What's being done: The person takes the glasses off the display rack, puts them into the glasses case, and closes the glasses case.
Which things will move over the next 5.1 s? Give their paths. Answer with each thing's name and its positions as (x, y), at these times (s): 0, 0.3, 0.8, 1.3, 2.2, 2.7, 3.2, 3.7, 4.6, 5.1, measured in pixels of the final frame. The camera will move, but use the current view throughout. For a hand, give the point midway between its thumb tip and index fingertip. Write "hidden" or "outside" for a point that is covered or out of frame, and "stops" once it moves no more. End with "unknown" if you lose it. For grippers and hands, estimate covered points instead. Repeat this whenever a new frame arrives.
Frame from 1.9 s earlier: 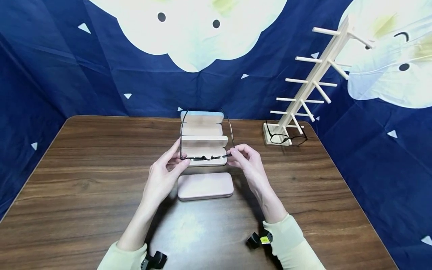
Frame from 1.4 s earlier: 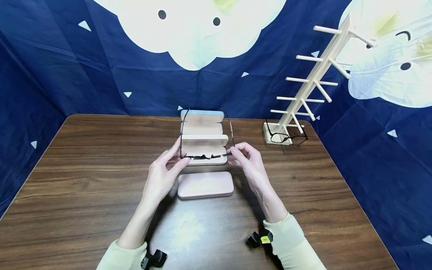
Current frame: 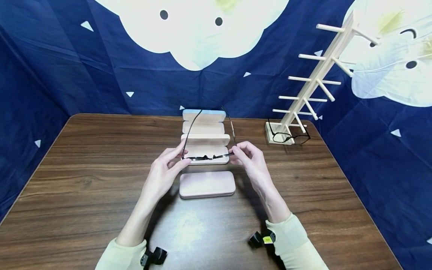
left hand: (181, 149) (183, 150) (185, 151) (185, 151) (185, 152) (186, 155) (186, 156) (186, 157) (184, 156) (182, 156)

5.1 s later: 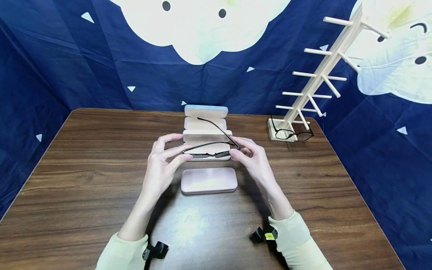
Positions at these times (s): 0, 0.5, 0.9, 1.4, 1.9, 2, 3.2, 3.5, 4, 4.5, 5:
left hand: (184, 152) (183, 152) (183, 152) (183, 152) (184, 152) (183, 152) (182, 150) (183, 147) (182, 143) stops

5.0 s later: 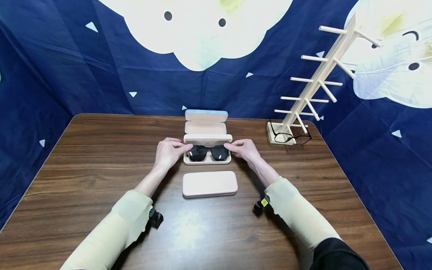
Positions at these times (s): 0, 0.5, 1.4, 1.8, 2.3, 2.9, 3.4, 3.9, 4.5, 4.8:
left hand: (182, 146) (182, 148) (181, 148) (180, 147) (179, 146) (177, 139) (176, 138) (180, 139) (183, 141) (183, 142)

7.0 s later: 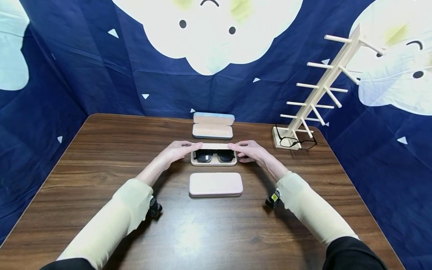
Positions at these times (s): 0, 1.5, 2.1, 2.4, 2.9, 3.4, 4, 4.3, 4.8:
left hand: (192, 145) (192, 145) (190, 146) (190, 147) (190, 147) (190, 148) (190, 152) stops
right hand: (225, 147) (224, 149) (224, 150) (224, 150) (223, 151) (223, 151) (224, 154) stops

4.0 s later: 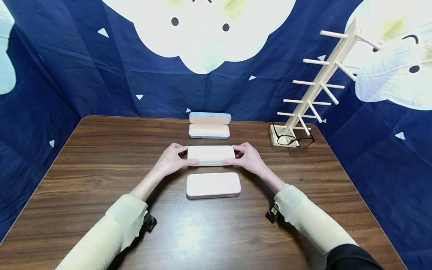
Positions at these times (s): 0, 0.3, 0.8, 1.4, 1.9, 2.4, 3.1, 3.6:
left hand: (186, 153) (186, 155) (186, 155) (186, 153) (186, 146) (205, 141) (230, 141) (245, 141)
right hand: (221, 154) (220, 156) (220, 156) (221, 155) (230, 149) (251, 146) (280, 150) (299, 151)

